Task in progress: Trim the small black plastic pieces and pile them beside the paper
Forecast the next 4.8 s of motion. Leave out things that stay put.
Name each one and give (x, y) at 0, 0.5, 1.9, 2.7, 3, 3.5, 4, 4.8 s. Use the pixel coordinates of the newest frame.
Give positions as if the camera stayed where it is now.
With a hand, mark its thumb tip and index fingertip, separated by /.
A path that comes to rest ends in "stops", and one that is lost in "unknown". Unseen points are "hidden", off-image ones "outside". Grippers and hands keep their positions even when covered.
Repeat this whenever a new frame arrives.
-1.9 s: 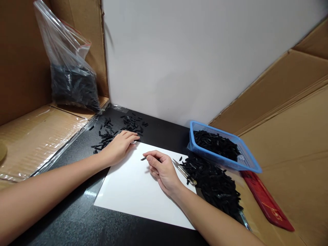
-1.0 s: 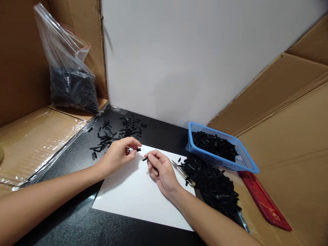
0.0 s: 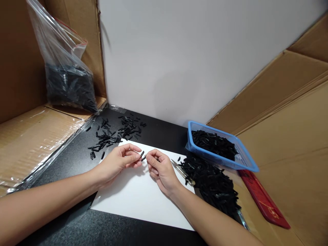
small black plastic piece: hidden hidden hidden (139, 155) (142, 160) (142, 162) (147, 160) (145, 158)
left hand: (144, 154)/(141, 152) (144, 156)/(141, 153) (128, 148)/(130, 153) (142, 155)/(141, 150) (145, 163)/(144, 155) stops

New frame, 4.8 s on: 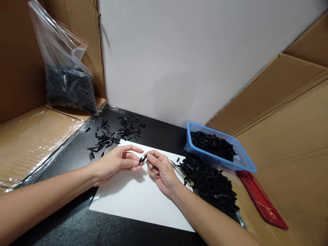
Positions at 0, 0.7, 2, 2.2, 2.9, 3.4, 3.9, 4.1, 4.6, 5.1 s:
small black plastic piece: (140, 161) (141, 164) (138, 167) (140, 165) (141, 161) (142, 158) (147, 155) (147, 155) (148, 155) hidden
small black plastic piece: hidden hidden hidden hidden (130, 159) (125, 158) (128, 158) (134, 151) (140, 156) (139, 162)
handful of black plastic pieces: hidden hidden (153, 164) (153, 163) (156, 161) (158, 159) (160, 158) (160, 157) (156, 158) (152, 160)
left hand: (142, 164)/(144, 154) (144, 160)/(145, 156) (142, 166)/(144, 157) (141, 164)/(145, 155) (135, 167)/(140, 136) (129, 147)/(133, 146) (127, 157)/(128, 159) (135, 154)/(131, 155) (142, 160)/(138, 156) (142, 164)/(139, 157)
right hand: (147, 155)/(145, 156) (142, 159)/(143, 162) (141, 163)/(142, 168) (142, 162)/(142, 165) (168, 150)/(167, 160) (143, 156)/(139, 156) (149, 152)/(143, 152) (149, 153)/(143, 152) (151, 151)/(148, 154) (141, 156)/(143, 160)

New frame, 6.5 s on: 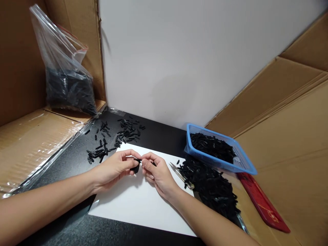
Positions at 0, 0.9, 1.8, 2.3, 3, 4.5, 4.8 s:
handful of black plastic pieces: (153, 163) (159, 160) (157, 165) (158, 161) (158, 162) (156, 167) (156, 169)
small bunch of black plastic pieces: (135, 168) (127, 162) (125, 161) (128, 161) (126, 163) hidden (126, 170)
left hand: (143, 164)/(142, 161) (138, 152)/(137, 153) (142, 156)/(137, 158) (138, 160)/(140, 157) (141, 156)/(140, 158) (143, 157)/(139, 161) (144, 158)/(140, 163)
right hand: (142, 158)/(142, 161) (146, 158)/(146, 156) (153, 151)/(152, 159) (146, 158)/(147, 157) (145, 161)/(146, 158) (151, 153)/(151, 159) (151, 155)/(149, 158)

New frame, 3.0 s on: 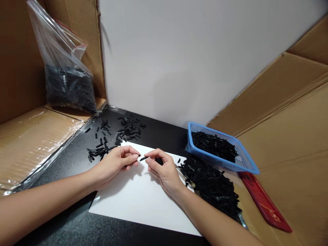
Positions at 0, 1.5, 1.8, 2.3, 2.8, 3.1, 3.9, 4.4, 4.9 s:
handful of black plastic pieces: (159, 161) (157, 165) (156, 167) (155, 165) (156, 164) (157, 166) (155, 163) (157, 163) (159, 165)
small bunch of black plastic pieces: (126, 162) hidden (126, 168) (129, 165) (132, 161) (134, 159) (133, 156) (133, 155) hidden
left hand: (142, 155)/(140, 157) (143, 155)/(139, 159) (144, 157)/(140, 162) (145, 163)/(140, 166) (131, 170)/(141, 154) (138, 163)/(141, 154) (141, 157)/(139, 143) (137, 155)/(137, 143) (141, 157)/(140, 148)
right hand: (145, 160)/(146, 157) (151, 151)/(151, 157) (152, 153)/(150, 157) (154, 149)/(151, 159) (147, 157)/(146, 157) (151, 154)/(151, 157) (141, 160)/(140, 163) (147, 158)/(145, 156) (153, 152)/(154, 161)

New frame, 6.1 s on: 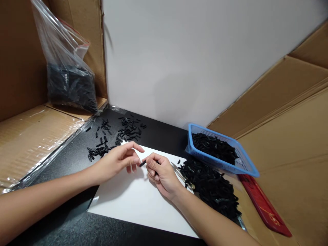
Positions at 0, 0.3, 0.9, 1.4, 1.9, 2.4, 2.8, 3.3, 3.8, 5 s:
handful of black plastic pieces: (156, 168) (157, 172) (157, 173) (160, 162) (159, 162) (158, 163) (158, 164) (158, 164) (159, 171) (156, 163)
small bunch of black plastic pieces: hidden hidden hidden (133, 168) (128, 178) (132, 165) (133, 165) (132, 162) (135, 160) (127, 161)
left hand: (140, 156)/(142, 153) (124, 146)/(127, 143) (120, 144)/(122, 147) (142, 161)/(141, 161) (149, 163)/(142, 175) (150, 167)/(142, 174) (148, 169)/(140, 173) (147, 166)/(138, 170) (140, 162)/(142, 157) (144, 164)/(144, 157)
right hand: (146, 158)/(145, 163) (147, 158)/(146, 163) (146, 160)/(142, 160) (150, 159)/(150, 161) (148, 161)/(147, 160) (148, 163)/(147, 162) (147, 164)/(147, 164) (147, 161)/(144, 159) (150, 155)/(146, 156) (144, 158)/(146, 163)

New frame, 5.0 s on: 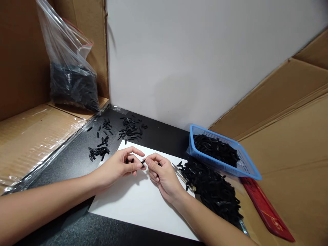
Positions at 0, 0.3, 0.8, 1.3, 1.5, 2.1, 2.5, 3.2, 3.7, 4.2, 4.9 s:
handful of black plastic pieces: (157, 163) (161, 172) (160, 168) (157, 176) (159, 174) (160, 173) (157, 166) (161, 165) (163, 168) (159, 171) (158, 170)
small bunch of black plastic pieces: (129, 161) (128, 160) (126, 160) (128, 160) (129, 160) (138, 162) (136, 166) (135, 166) (132, 159) (132, 159) (136, 158)
left hand: (146, 165)/(146, 158) (146, 162)/(145, 159) (145, 163)/(142, 158) (143, 165)/(142, 160) (141, 166)/(145, 158) (150, 165)/(140, 171) (153, 172)/(144, 178) (151, 170)/(144, 174) (147, 161)/(141, 167) (148, 161)/(141, 167) (143, 160)/(148, 156)
right hand: (145, 158)/(147, 163) (150, 156)/(146, 156) (155, 152)/(156, 164) (145, 160)/(145, 162) (148, 160)/(146, 158) (153, 154)/(155, 167) (141, 163)/(143, 165) (145, 159)/(147, 164) (151, 157)/(148, 156) (149, 157)/(152, 165) (152, 154)/(150, 160)

